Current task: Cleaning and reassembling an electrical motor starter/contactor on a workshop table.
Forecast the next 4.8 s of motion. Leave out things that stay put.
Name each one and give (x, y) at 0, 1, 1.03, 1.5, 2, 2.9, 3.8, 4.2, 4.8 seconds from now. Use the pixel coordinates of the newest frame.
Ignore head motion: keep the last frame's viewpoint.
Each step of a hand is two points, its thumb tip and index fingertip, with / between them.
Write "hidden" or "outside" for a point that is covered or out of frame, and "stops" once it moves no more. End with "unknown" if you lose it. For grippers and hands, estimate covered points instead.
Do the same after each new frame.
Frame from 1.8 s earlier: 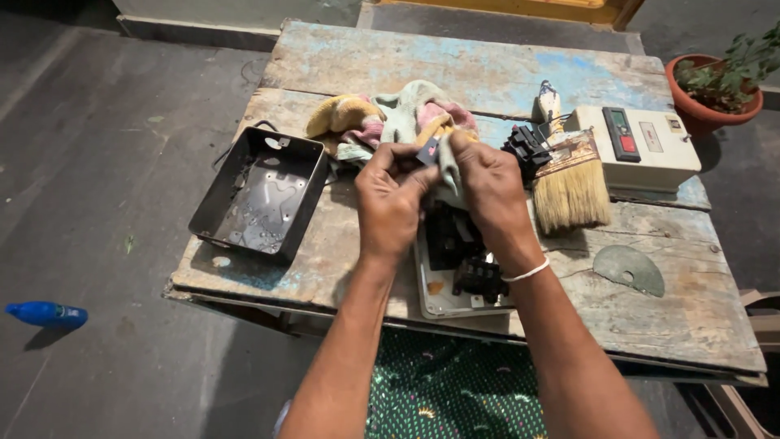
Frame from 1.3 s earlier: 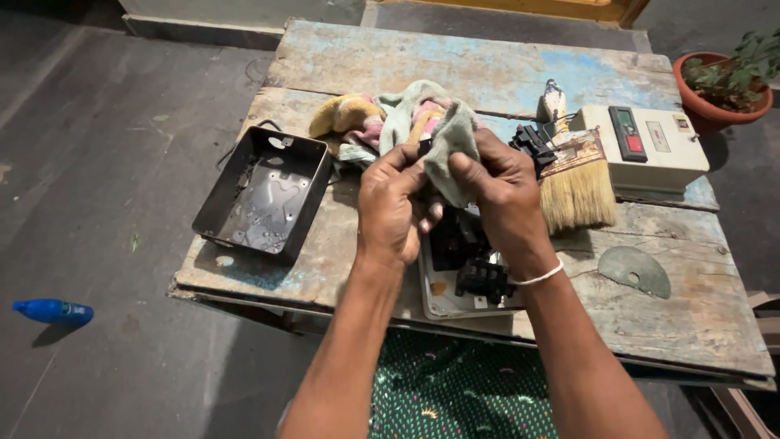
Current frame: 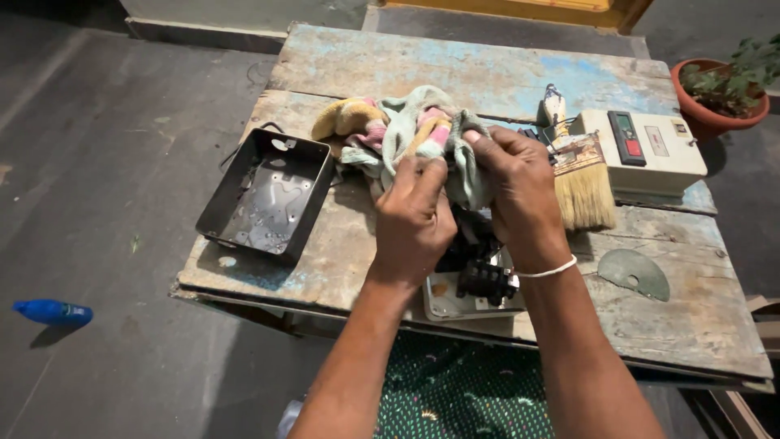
green, pink and yellow towel: (412, 132) (416, 126) (416, 126) (412, 128) (412, 128) (397, 127) (436, 135) (444, 148) (437, 144)
small black plastic terminal piece: hidden (451, 161) (449, 161) (449, 176) (439, 159) hidden (430, 170) (448, 241) hidden
black overload relay with red button: (486, 282) (486, 282) (486, 282) (486, 282) (486, 282) (486, 282) (486, 282) (486, 282) (502, 276)
left hand: (436, 182)/(446, 165) (453, 179)/(448, 136) (452, 179)/(448, 137) (451, 190)/(450, 154) (446, 179)/(435, 144) (432, 180)/(420, 121) (442, 180)/(432, 149) (465, 238)/(457, 227) (476, 291)/(485, 255)
right hand: (473, 134)/(471, 151) (479, 138)/(468, 140) (478, 138)/(469, 140) (461, 136)/(471, 142) (458, 170)/(455, 126) (440, 166)/(448, 141) (524, 93)/(528, 90) (557, 122)/(562, 109) (547, 148)/(548, 138)

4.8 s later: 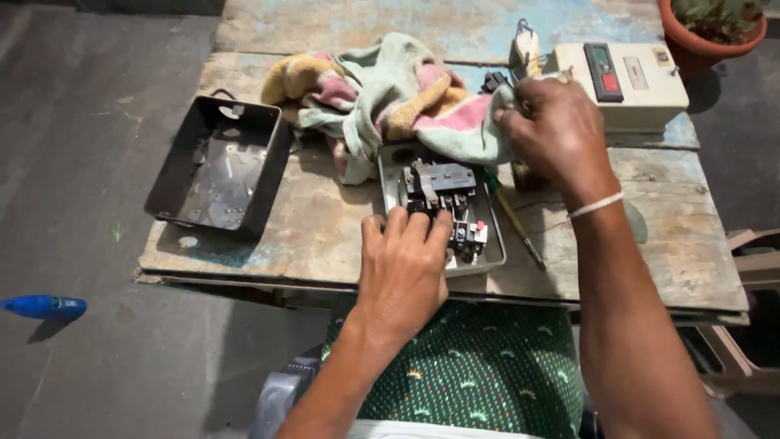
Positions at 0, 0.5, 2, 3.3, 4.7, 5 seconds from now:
green, pink and yellow towel: (390, 100) (358, 81) (370, 76) stops
wide paintbrush: (529, 71) (529, 71) (555, 95) (564, 149) (516, 149) (499, 169)
black overload relay with red button: (463, 234) (461, 238) (479, 232) (417, 234) (357, 165) (379, 134)
left hand: (439, 251)/(444, 213) (436, 248)/(438, 219) (448, 255)/(457, 227) (437, 235)/(425, 215) (370, 158)/(356, 164) (366, 150)/(353, 153)
right hand: (506, 94)/(509, 84) (429, 60)/(434, 56) (539, 117)/(584, 111) (558, 186)/(575, 158) (543, 179)/(590, 114) (515, 192)/(536, 159)

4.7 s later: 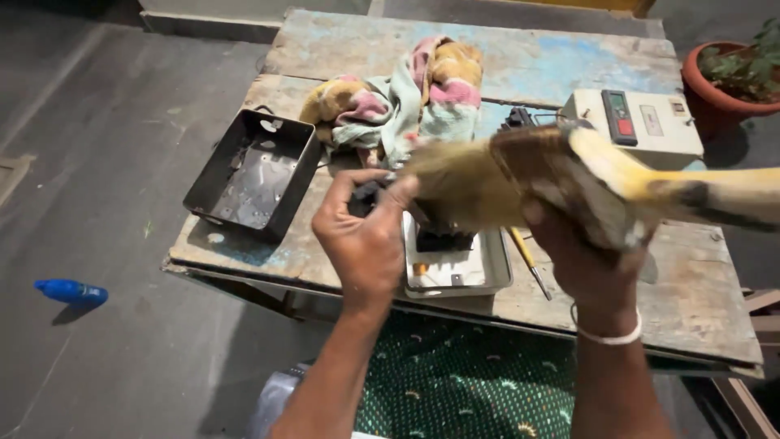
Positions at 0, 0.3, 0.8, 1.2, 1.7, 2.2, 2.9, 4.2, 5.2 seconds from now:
wide paintbrush: (555, 180) (537, 199) (593, 192) (598, 176) (577, 170) (625, 200) (587, 185) (564, 184) (642, 219)
small black plastic terminal piece: (363, 199) (362, 191) (358, 179) (359, 187) (348, 189) (350, 193) (355, 194) (407, 190) hidden
black overload relay with red button: (396, 183) (420, 157) (426, 161) (422, 170) (416, 172) (422, 170) (427, 169) (469, 206) (435, 188)
left hand: (409, 178)/(395, 183) (406, 170)/(393, 172) (405, 155)/(390, 161) (400, 165)/(386, 169) (389, 169)/(376, 167) (384, 170)/(375, 169) (383, 170)/(379, 168) (427, 195)/(432, 178) (396, 154)/(438, 144)
right hand: (575, 214)/(624, 158) (544, 224)/(567, 195) (570, 228)/(576, 206) (561, 215)/(593, 198) (571, 197)/(597, 183) (599, 205)/(608, 197) (575, 210)/(608, 175) (532, 203)/(554, 172) (580, 249)/(588, 245)

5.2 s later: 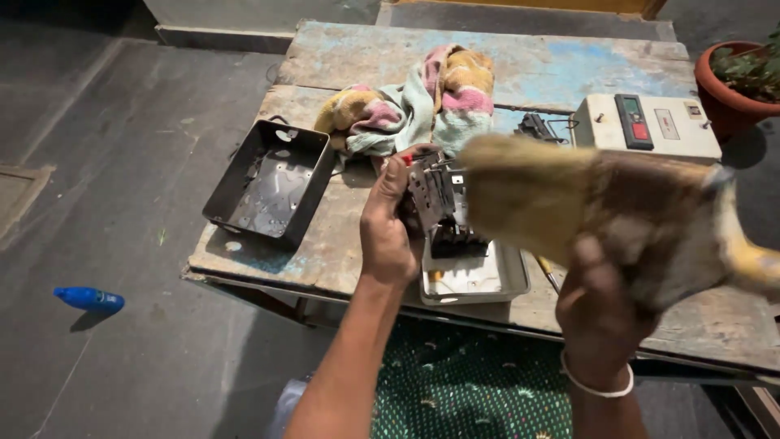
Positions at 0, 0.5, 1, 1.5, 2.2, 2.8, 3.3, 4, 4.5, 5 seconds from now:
wide paintbrush: (634, 213) (535, 222) (606, 187) (520, 224) (517, 236) (535, 211) (553, 202) (541, 191) (450, 268) (514, 207)
black overload relay with red button: (429, 191) (403, 195) (417, 201) (388, 188) (397, 176) (387, 200) (384, 208) (388, 192) (391, 185) (378, 189)
left hand: (389, 160)/(431, 148) (366, 169)/(412, 152) (371, 167)/(432, 159) (368, 167)/(411, 156) (356, 159)/(402, 154) (349, 170)/(398, 161) (342, 176)/(389, 167) (346, 167)/(374, 159) (344, 172)/(366, 165) (330, 172)/(351, 164)
right hand: (575, 246)/(582, 242) (536, 261)/(549, 225) (566, 219)/(610, 176) (502, 254)/(524, 209) (503, 270)/(503, 219) (528, 233)/(541, 191) (545, 230)/(555, 185) (523, 229)/(543, 196) (483, 300)/(464, 231) (503, 229)/(516, 186)

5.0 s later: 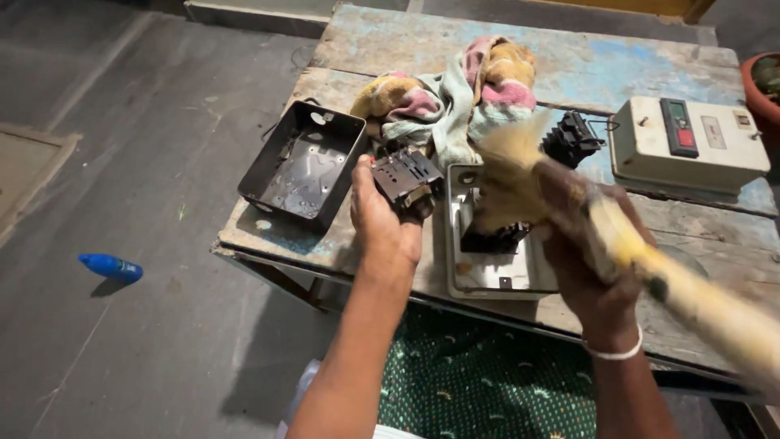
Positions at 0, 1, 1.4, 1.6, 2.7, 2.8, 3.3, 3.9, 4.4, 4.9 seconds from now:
wide paintbrush: (573, 210) (645, 132) (745, 93) (705, 114) (651, 134) stops
small black plastic terminal piece: hidden hidden hidden hidden (515, 204) (533, 206) (540, 190) (492, 196) (527, 216) (556, 188)
black overload relay with red button: (407, 180) (450, 209) (459, 224) (477, 232) (536, 205) (550, 211) (578, 231) (531, 227) (540, 262) (536, 266)
left hand: (360, 160)/(381, 153) (443, 200)/(441, 185) (447, 208)/(444, 194) (464, 215)/(460, 200) (563, 213)/(530, 188) (582, 219)/(544, 191) (603, 205)/(548, 180) (562, 210)/(520, 176) (559, 269)/(534, 167) (562, 280)/(530, 170)
right hand: (546, 232)/(562, 188) (607, 180)/(620, 149) (709, 122)/(714, 124) (694, 112)/(708, 101) (530, 276)/(551, 190) (539, 277)/(559, 196) (613, 261)/(561, 226) (558, 266)/(541, 212) (565, 226)/(557, 188) (571, 198)/(558, 191)

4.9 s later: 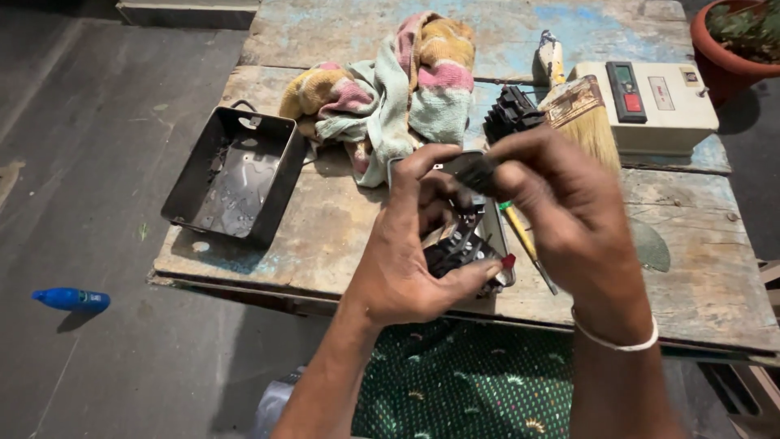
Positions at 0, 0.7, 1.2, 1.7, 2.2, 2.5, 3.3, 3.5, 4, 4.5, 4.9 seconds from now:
small black plastic terminal piece: (475, 174) (474, 207) (470, 206) (468, 204) (468, 207) (464, 212) (463, 203) (469, 205) (467, 207) (468, 209) (475, 208)
black overload relay with red button: (466, 259) (464, 251) (464, 251) (466, 250) (458, 253) (453, 254) (450, 240) (456, 239) (452, 241) (451, 245) (459, 248)
left hand: (494, 269)/(448, 158) (488, 267)/(440, 170) (487, 269)/(443, 168) (492, 267)/(449, 164) (483, 266)/(435, 161) (479, 267)/(426, 169) (468, 249)/(407, 170) (483, 276)/(421, 173) (479, 277)/(457, 199) (473, 291)/(453, 208) (497, 289)/(463, 207)
right hand: (490, 184)/(480, 177) (494, 209)/(483, 201) (495, 208)/(485, 194) (489, 208)/(483, 194) (487, 208)/(478, 198) (485, 213)/(480, 208) (480, 233)/(481, 214) (486, 233)/(490, 217) (487, 234)/(495, 221) (493, 239)/(493, 222) (497, 235)/(504, 228)

